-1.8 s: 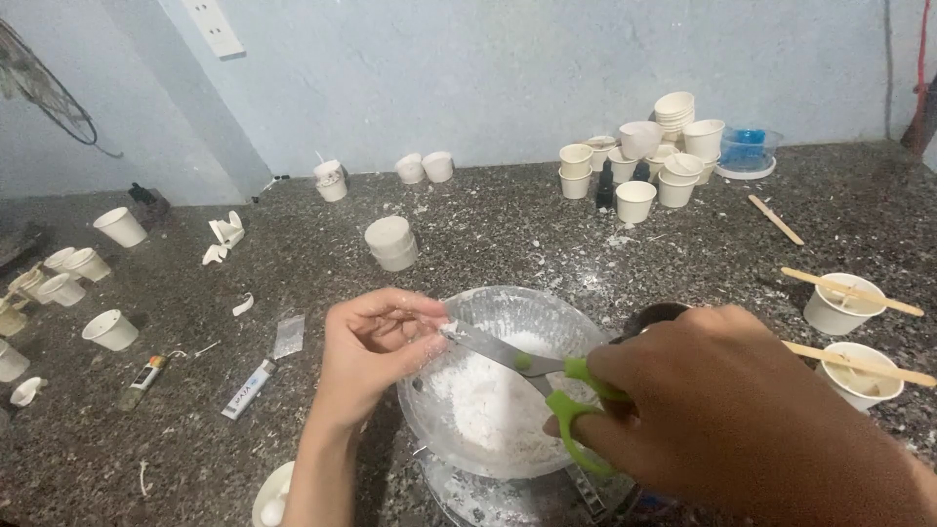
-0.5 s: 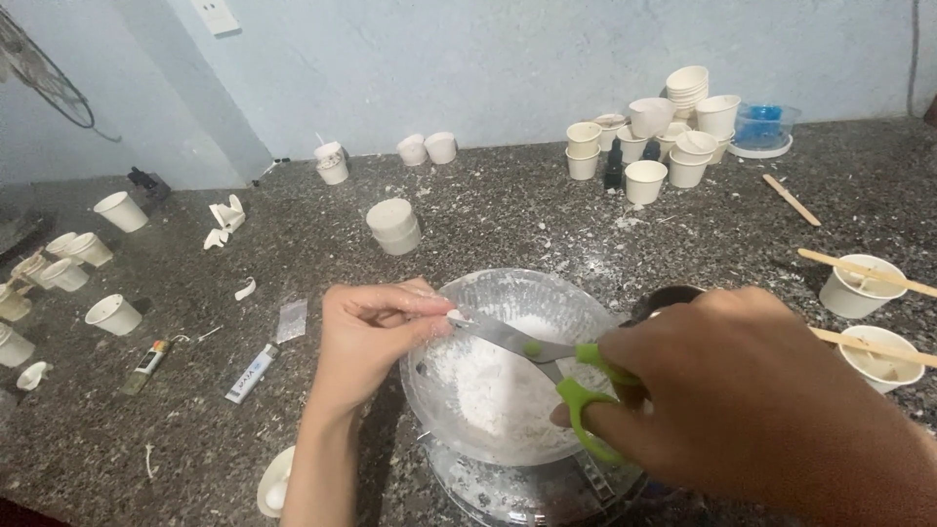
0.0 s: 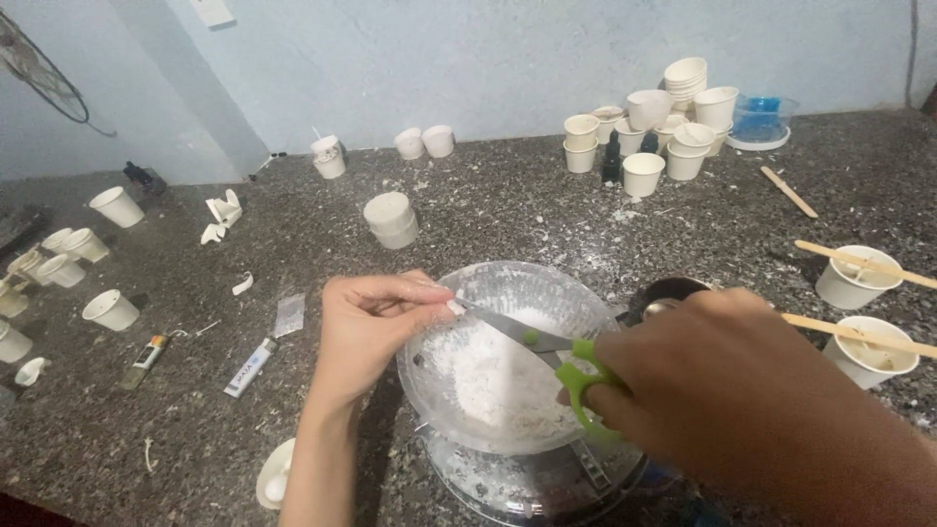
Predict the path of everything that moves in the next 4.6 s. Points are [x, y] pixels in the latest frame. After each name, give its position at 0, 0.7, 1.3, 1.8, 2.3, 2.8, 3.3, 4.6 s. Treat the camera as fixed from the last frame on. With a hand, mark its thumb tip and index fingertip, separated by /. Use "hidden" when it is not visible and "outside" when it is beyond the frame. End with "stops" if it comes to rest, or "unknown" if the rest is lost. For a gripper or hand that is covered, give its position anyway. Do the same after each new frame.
green-handled scissors: [542, 343] [546, 350] [548, 344] [548, 343] [545, 331] [548, 333] [545, 335] [554, 327]
right hand: [586, 381]/[655, 413] [592, 402]/[663, 415] [600, 396]/[673, 405] [600, 397]/[674, 399] [587, 373]/[653, 405] [604, 369]/[688, 400] [595, 380]/[651, 401] [603, 374]/[671, 393]

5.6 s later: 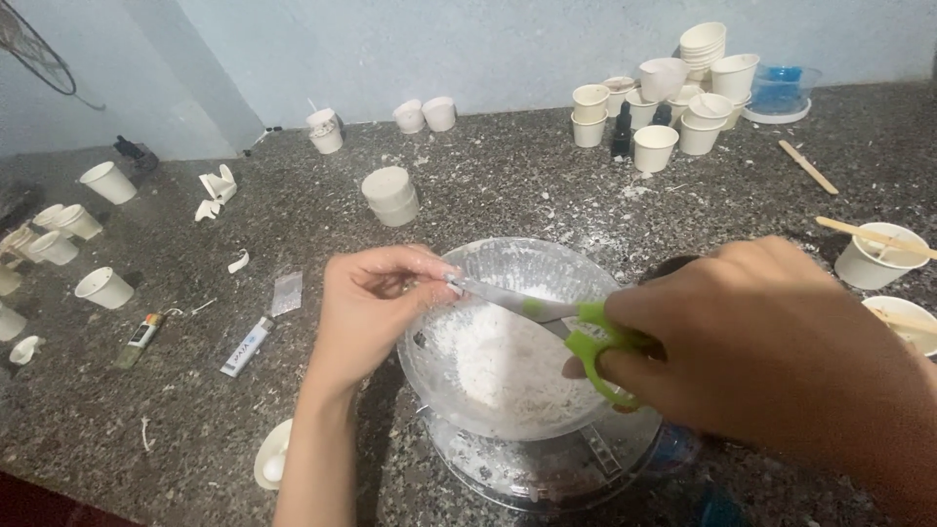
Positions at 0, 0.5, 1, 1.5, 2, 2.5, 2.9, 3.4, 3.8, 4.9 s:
green-handled scissors: [546, 312] [539, 325] [538, 295] [612, 244] [628, 251] [627, 266] [634, 266] [646, 307] [623, 274] [579, 282]
small white wax chunk: [454, 284] [446, 291] hidden hidden hidden hidden hidden [481, 268] [467, 267] [489, 263]
left hand: [457, 289]/[452, 272] [451, 279]/[458, 282] [433, 278]/[443, 266] [438, 286]/[453, 287] [484, 351]/[495, 340] [478, 345]/[482, 362] [464, 361]/[479, 373] [481, 273]/[503, 255] [469, 274]/[472, 252] [480, 278]/[468, 253]
right hand: [614, 342]/[695, 373] [564, 383]/[653, 382] [603, 322]/[672, 352] [644, 282]/[738, 325] [705, 271]/[755, 316] [699, 292]/[743, 307] [711, 296]/[761, 313] [725, 351]/[824, 346] [692, 337]/[754, 308] [628, 326]/[681, 323]

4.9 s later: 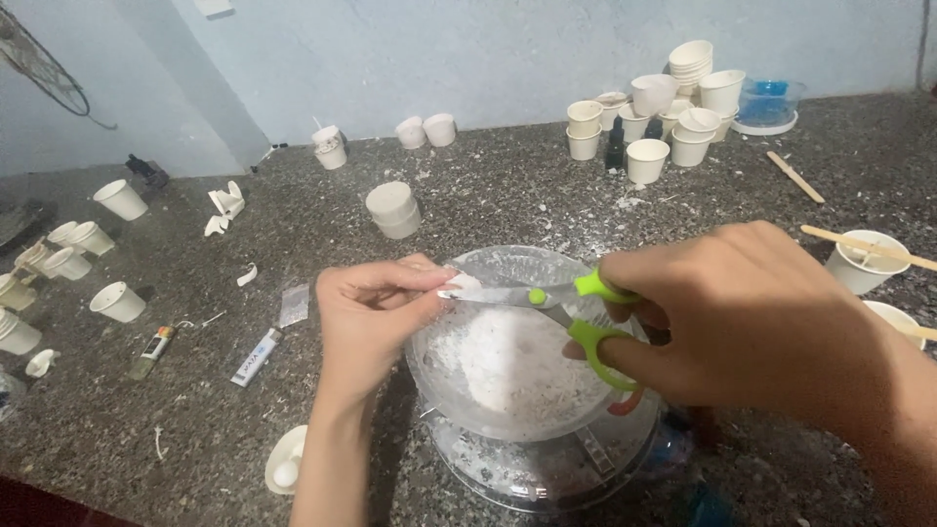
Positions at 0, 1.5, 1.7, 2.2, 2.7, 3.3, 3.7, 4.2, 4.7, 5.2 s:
green-handled scissors: [550, 299] [567, 304] [565, 307] [561, 304] [561, 303] [569, 311] [567, 306] [570, 309] [575, 308] [577, 321]
right hand: [598, 341]/[647, 338] [613, 342]/[710, 361] [619, 346]/[712, 358] [608, 341]/[684, 363] [624, 332]/[701, 363] [625, 354]/[706, 348] [628, 341]/[689, 343] [630, 341]/[702, 352] [639, 334]/[706, 349] [635, 362]/[723, 360]

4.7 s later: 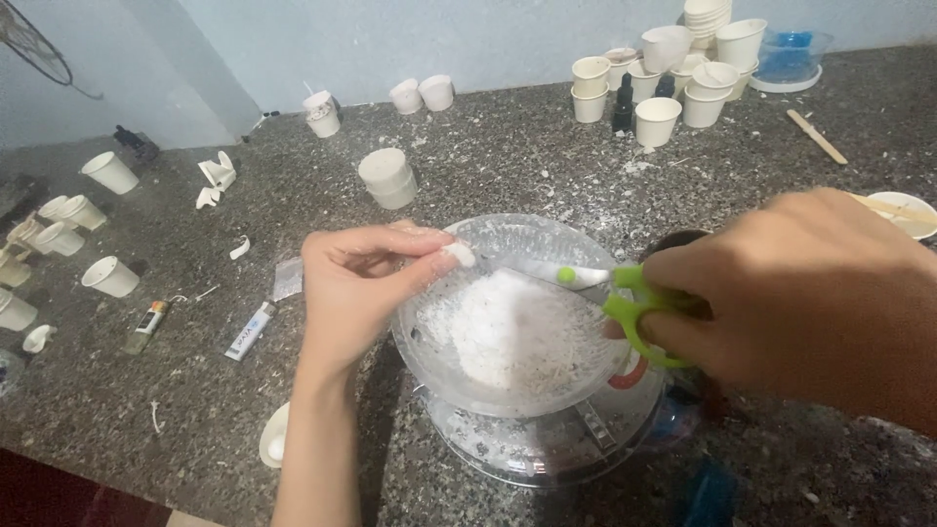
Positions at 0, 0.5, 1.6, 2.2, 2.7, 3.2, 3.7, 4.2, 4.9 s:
green-handled scissors: [580, 278] [582, 291] [589, 289] [583, 293] [591, 290] [582, 288] [578, 289] [581, 288] [576, 298]
left hand: [453, 264]/[440, 238] [461, 267]/[447, 242] [457, 270]/[445, 244] [467, 271]/[456, 248] [459, 259]/[449, 240] [450, 262]/[447, 239] [457, 262]/[456, 242] [458, 263]/[456, 240] [464, 271]/[459, 248]
right hand: [648, 305]/[719, 319] [642, 333]/[738, 331] [642, 322]/[761, 325] [648, 327]/[729, 335] [644, 319]/[759, 322] [633, 329]/[732, 329] [641, 325]/[730, 335] [655, 312]/[728, 320] [637, 333]/[727, 349]

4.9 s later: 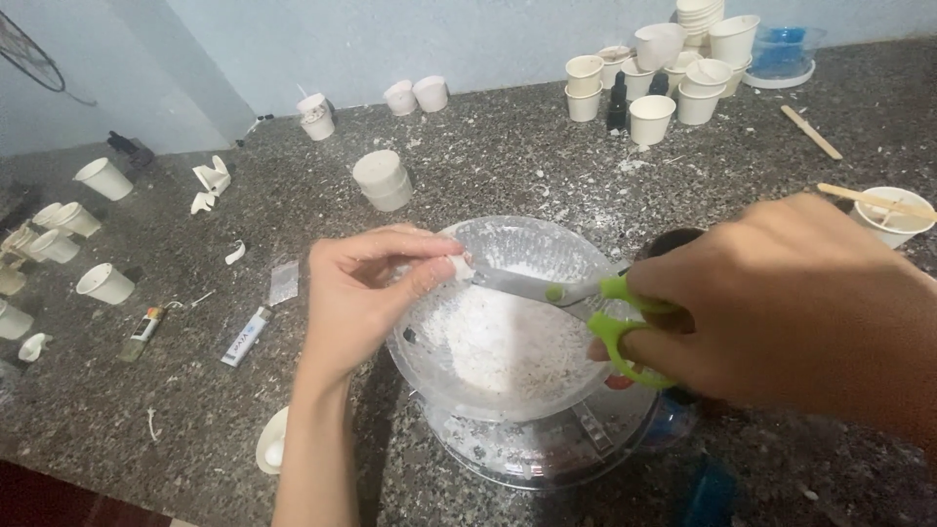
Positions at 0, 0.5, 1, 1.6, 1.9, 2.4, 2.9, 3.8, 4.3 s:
right hand: [628, 331]/[717, 345] [655, 305]/[727, 320] [635, 332]/[712, 345] [636, 333]/[730, 340] [638, 322]/[714, 347] [646, 331]/[740, 338] [640, 309]/[728, 328] [633, 319]/[709, 350] [625, 350]/[714, 359]

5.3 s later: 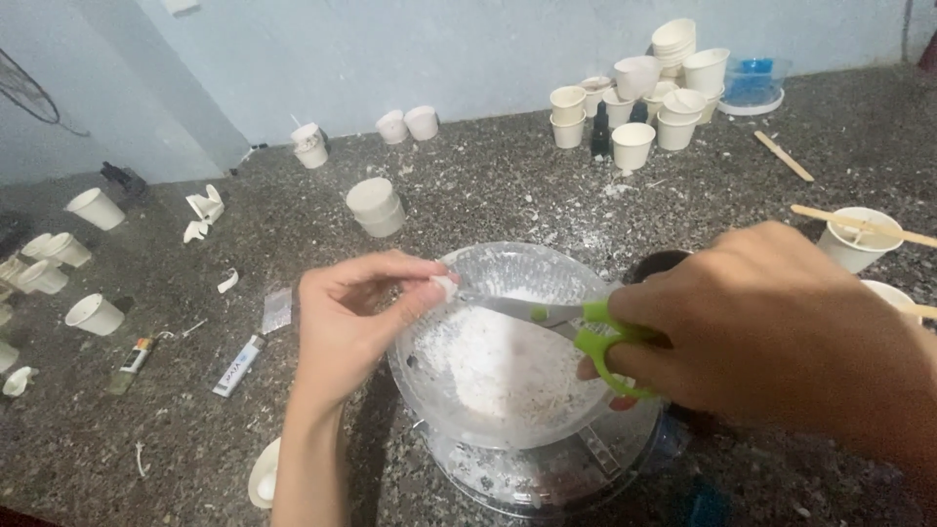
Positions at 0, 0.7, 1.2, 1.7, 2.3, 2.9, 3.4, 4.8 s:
right hand: [621, 341]/[693, 360] [626, 336]/[707, 354] [610, 351]/[696, 367] [612, 342]/[686, 359] [611, 358]/[694, 368] [614, 361]/[697, 364] [600, 338]/[662, 358] [609, 366]/[688, 368]

